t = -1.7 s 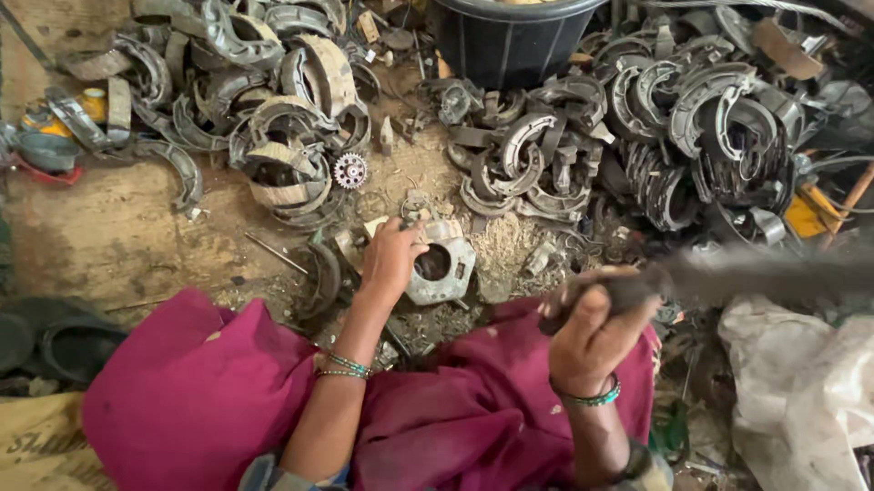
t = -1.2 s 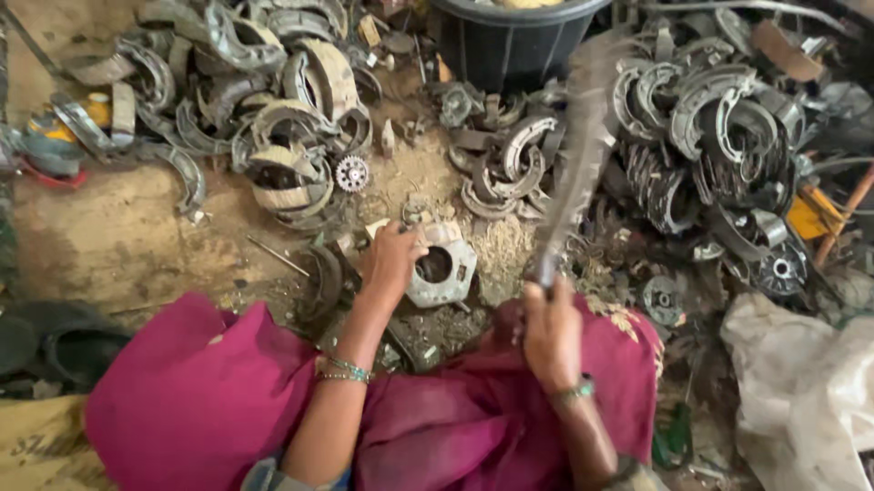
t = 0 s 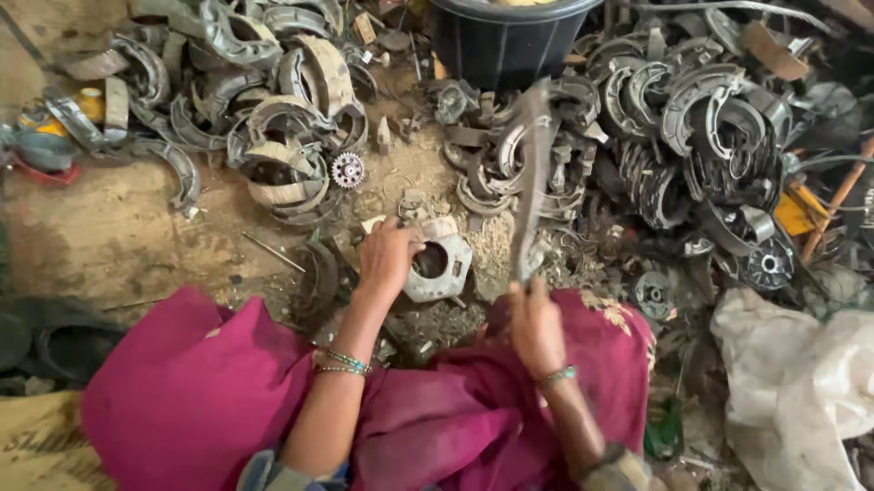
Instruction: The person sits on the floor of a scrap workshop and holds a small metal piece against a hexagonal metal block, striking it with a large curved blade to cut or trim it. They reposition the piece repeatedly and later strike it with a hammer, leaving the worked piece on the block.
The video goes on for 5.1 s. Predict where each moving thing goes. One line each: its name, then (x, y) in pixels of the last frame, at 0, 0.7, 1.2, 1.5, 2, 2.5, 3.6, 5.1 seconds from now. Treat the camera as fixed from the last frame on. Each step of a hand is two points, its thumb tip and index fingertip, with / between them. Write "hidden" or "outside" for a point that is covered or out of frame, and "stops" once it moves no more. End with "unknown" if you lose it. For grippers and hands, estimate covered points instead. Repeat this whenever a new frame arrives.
large curved blade: (531, 198) (611, 165) (506, 222) (742, 274) (569, 173) (500, 215) (453, 198) (449, 228)
right hand: (513, 292)/(519, 290) (552, 275)/(556, 276) (496, 294)/(509, 291) (592, 294)/(581, 281) (526, 287)/(531, 286) (492, 290)/(510, 281) (477, 292)/(491, 276) (470, 297)/(486, 293)

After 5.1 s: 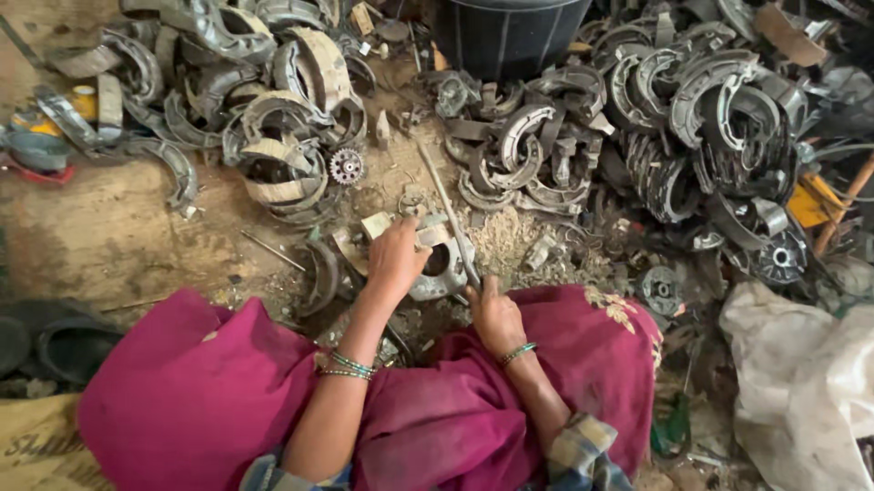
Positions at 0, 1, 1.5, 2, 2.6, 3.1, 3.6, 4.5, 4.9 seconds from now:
large curved blade: (452, 222) (470, 222) (470, 222) (471, 222) (458, 189) (569, 188) (592, 148) (465, 223) (447, 202)
curved metal brake shoe with tan lining: (419, 237) (389, 207) (397, 207) (405, 211) (414, 222) (420, 223) (421, 220) (403, 213) (412, 215)
left hand: (427, 250)/(416, 224) (399, 212)/(388, 192) (385, 201)/(380, 199) (398, 203)/(388, 214) (403, 206)/(396, 237) (411, 205)/(404, 236) (410, 205)/(402, 235) (386, 198)/(382, 228) (395, 199)/(390, 233)
right hand: (473, 293)/(490, 288) (474, 285)/(487, 285) (472, 286)/(485, 286) (471, 289)/(486, 285) (473, 308)/(486, 286) (495, 315)/(511, 294) (517, 311)/(527, 297) (479, 311)/(493, 296) (472, 313)/(486, 294)

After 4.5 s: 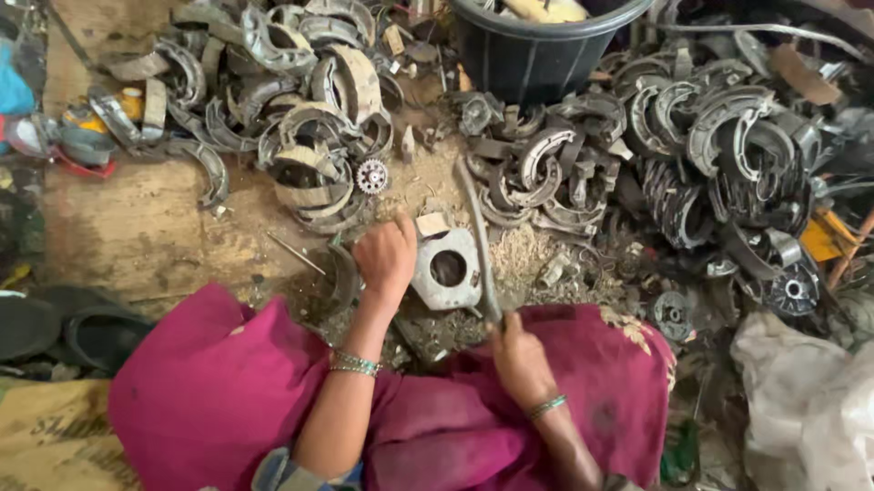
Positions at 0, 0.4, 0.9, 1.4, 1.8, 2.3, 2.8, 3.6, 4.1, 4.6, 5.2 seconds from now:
large curved blade: (479, 239) (463, 217) (539, 214) (717, 246) (565, 201) (462, 233) (457, 249) (563, 187) (506, 231) (453, 242) (702, 233)
right hand: (488, 326)/(503, 312) (482, 327)/(497, 310) (500, 321)/(520, 315) (536, 324)/(540, 315) (539, 321)/(537, 317) (478, 326)/(492, 315) (470, 320)/(482, 308) (523, 321)/(524, 315) (500, 316)/(507, 316) (465, 321)/(479, 317) (503, 316)/(509, 312)

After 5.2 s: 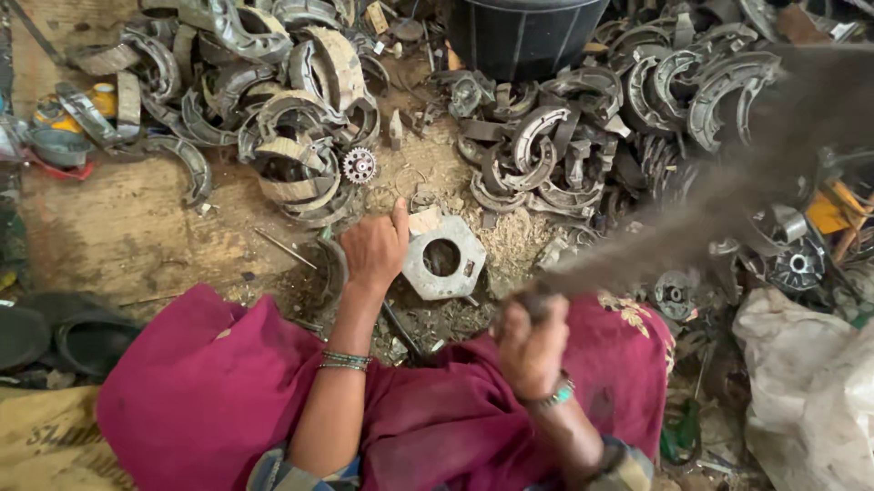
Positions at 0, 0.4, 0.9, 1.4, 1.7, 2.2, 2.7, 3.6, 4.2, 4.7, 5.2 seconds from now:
large curved blade: (703, 211) (492, 225) (480, 225) (474, 223) (476, 218) (472, 217) (483, 210) (495, 200) (513, 198) (473, 217) (490, 210)
curved metal brake shoe with tan lining: (414, 222) (421, 218) (436, 242) (431, 238) (455, 237) stops
left hand: (402, 206)/(389, 238) (420, 208)/(398, 237) (429, 281)/(400, 267) (414, 274)/(407, 264) (437, 265)/(439, 250) (443, 264)/(443, 257) (450, 261)/(445, 262) (446, 257)/(441, 256) (447, 263)/(442, 262) (450, 267)/(443, 260) (449, 256)/(439, 260)
right hand: (501, 302)/(507, 298) (484, 294)/(485, 301) (471, 292)/(474, 290) (464, 286)/(472, 289) (468, 285)/(480, 285) (475, 286)/(491, 283) (479, 288)/(494, 288) (484, 286)/(500, 286) (488, 286)/(502, 286) (479, 290)/(495, 287) (483, 283)/(497, 284)

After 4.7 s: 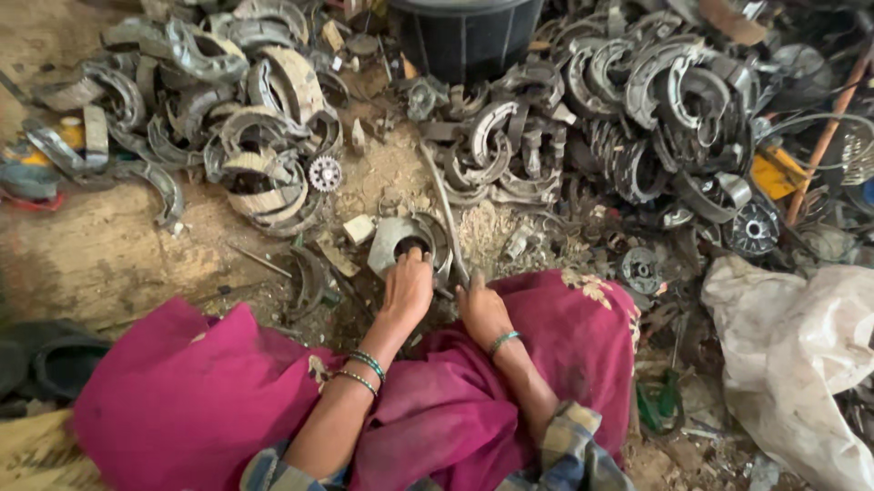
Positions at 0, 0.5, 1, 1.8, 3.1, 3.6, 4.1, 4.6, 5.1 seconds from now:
large curved blade: (448, 218) (464, 210) (469, 207) (424, 224) (452, 231) (717, 254) (725, 204) (549, 159) (487, 227)
curved metal brake shoe with tan lining: (437, 241) (439, 242) (434, 241) (401, 229) (412, 225) stops
left hand: (430, 269)/(423, 263) (428, 258)/(420, 264) (417, 262)/(422, 259) (406, 246)/(391, 220) (403, 237)/(407, 217) (405, 243)/(404, 218) (405, 243)/(404, 221) (396, 232)/(398, 219) (390, 230)/(396, 212)
right hand: (461, 288)/(476, 284) (464, 282)/(477, 281) (465, 279)/(479, 278) (449, 292)/(464, 284) (482, 285)/(486, 298) (557, 277)/(545, 277) (576, 265)/(573, 259) (524, 271)/(523, 278) (481, 277)/(490, 283)

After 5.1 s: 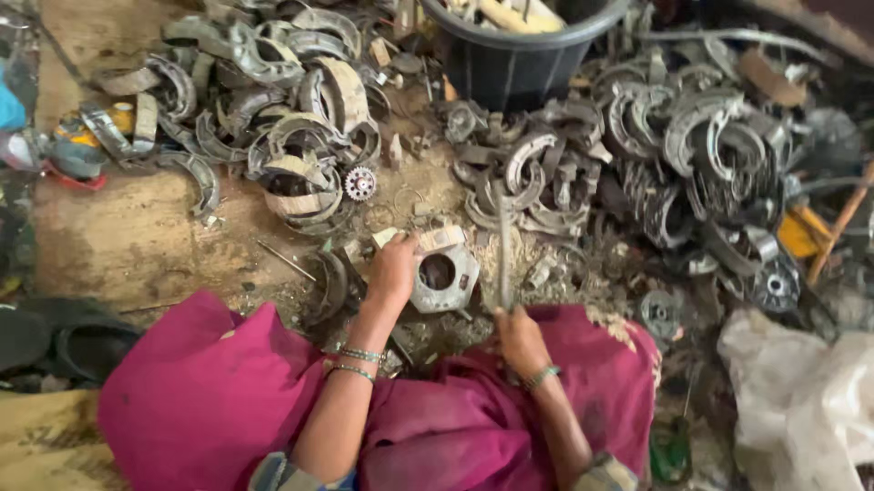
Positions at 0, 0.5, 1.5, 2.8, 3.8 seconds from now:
large curved blade: (505, 252) (502, 217) (724, 225) (487, 243) (474, 252)
curved metal brake shoe with tan lining: (430, 241) (434, 245) (434, 245) (430, 237) (407, 231)
left hand: (409, 245)/(417, 228) (419, 260)/(420, 238) (416, 257)/(419, 238) (421, 265)/(419, 224) (409, 228)/(391, 212)
right hand: (495, 302)/(502, 309) (496, 299)/(505, 301) (599, 291)/(593, 285) (486, 307)/(492, 312) (477, 308)/(486, 313)

